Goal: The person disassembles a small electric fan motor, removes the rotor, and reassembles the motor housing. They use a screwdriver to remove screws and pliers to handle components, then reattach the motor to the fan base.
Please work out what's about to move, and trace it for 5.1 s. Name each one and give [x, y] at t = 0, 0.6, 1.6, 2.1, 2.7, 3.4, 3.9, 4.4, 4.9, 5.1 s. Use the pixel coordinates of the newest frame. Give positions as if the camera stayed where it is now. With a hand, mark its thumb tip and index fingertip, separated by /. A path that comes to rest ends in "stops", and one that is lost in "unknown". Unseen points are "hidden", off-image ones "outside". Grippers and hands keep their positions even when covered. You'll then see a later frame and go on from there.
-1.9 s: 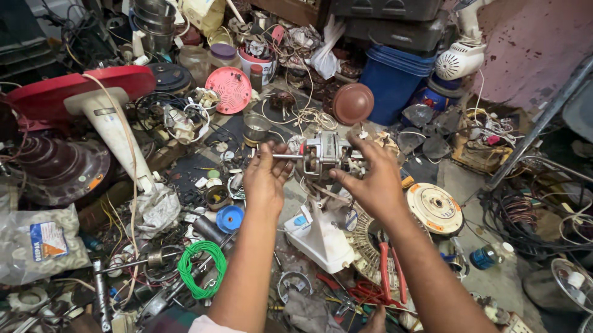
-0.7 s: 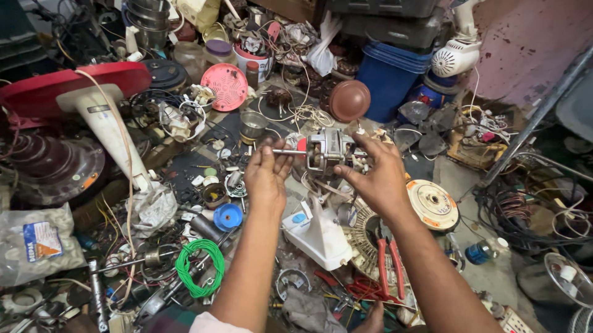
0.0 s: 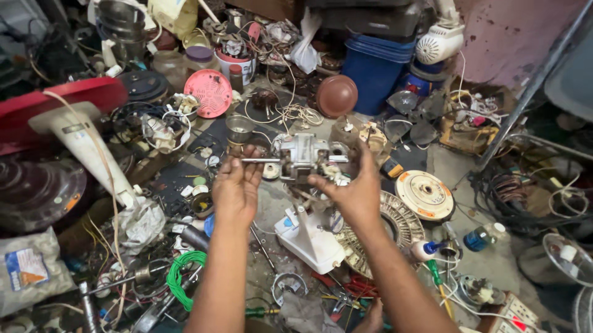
metal fan motor with white stand: [302, 158] [290, 171] [295, 173] [300, 172] [301, 170] [300, 170] [311, 168] [312, 170] [324, 167] [324, 168]
left hand: [236, 159]/[240, 151] [224, 162]/[225, 165] [227, 170]/[231, 165] [232, 167]/[234, 170] [229, 168]/[232, 169] [229, 166]/[233, 168] [242, 165]/[245, 156] [243, 165]/[246, 168] [252, 166]/[255, 164] [252, 164]/[253, 171]
right hand: [309, 181]/[359, 139] [291, 200]/[340, 165] [297, 201]/[343, 165] [303, 200]/[344, 167] [306, 198]/[346, 165] [306, 199]/[347, 166] [315, 196]/[355, 168] [320, 198]/[353, 167] [333, 194]/[355, 163] [333, 195]/[354, 162]

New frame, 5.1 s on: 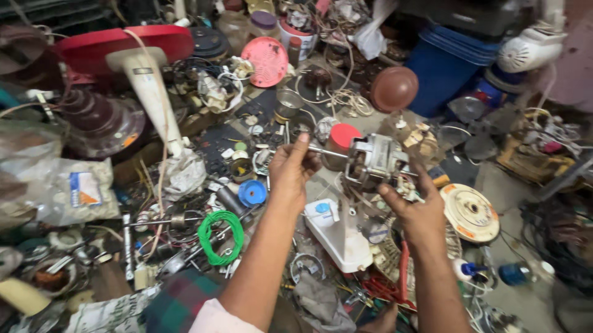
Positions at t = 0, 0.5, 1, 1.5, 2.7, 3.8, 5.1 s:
metal fan motor with white stand: [375, 160] [358, 158] [360, 159] [353, 162] hidden hidden [307, 121]
white round vented motor cover plate: hidden hidden hidden hidden outside outside [337, 155]
left hand: [302, 140]/[301, 147] [285, 148]/[285, 143] [294, 150]/[297, 143] [282, 163]/[283, 157] [383, 295]/[386, 296] [361, 283]/[359, 289] [307, 83]/[298, 84]
right hand: [379, 189]/[408, 160] [363, 189]/[401, 160] [366, 189]/[398, 158] [360, 192]/[395, 157] [453, 228]/[474, 210] outside [337, 183]/[337, 170]

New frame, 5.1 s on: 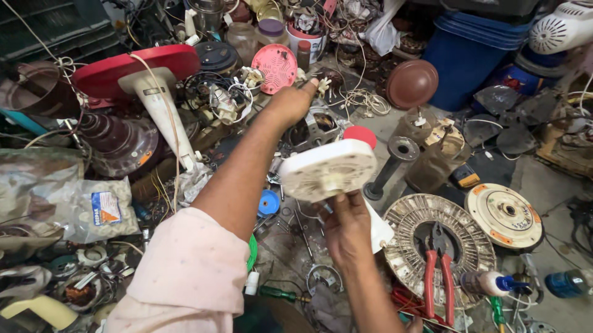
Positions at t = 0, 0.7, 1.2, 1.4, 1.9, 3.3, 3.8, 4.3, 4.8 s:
metal fan motor with white stand: [315, 128] [320, 122] [316, 124] [312, 116] [304, 109] [325, 116] [338, 120] stops
white round vented motor cover plate: [327, 171] [375, 179] [353, 166] [334, 152] [327, 138] [355, 116] [345, 128] stops
left hand: [312, 88]/[304, 90] [317, 88]/[310, 86] [313, 88]/[306, 87] [311, 87]/[304, 88] [305, 91]/[303, 86] [329, 82]/[310, 94] [339, 81]/[318, 95] stops
right hand: [344, 193]/[345, 179] [375, 197]/[370, 186] [357, 188]/[353, 176] [351, 181]/[346, 174] [312, 179]/[367, 145] [329, 167]/[369, 124] [340, 166]/[374, 128] [361, 165]/[396, 132] [402, 143]/[405, 151]

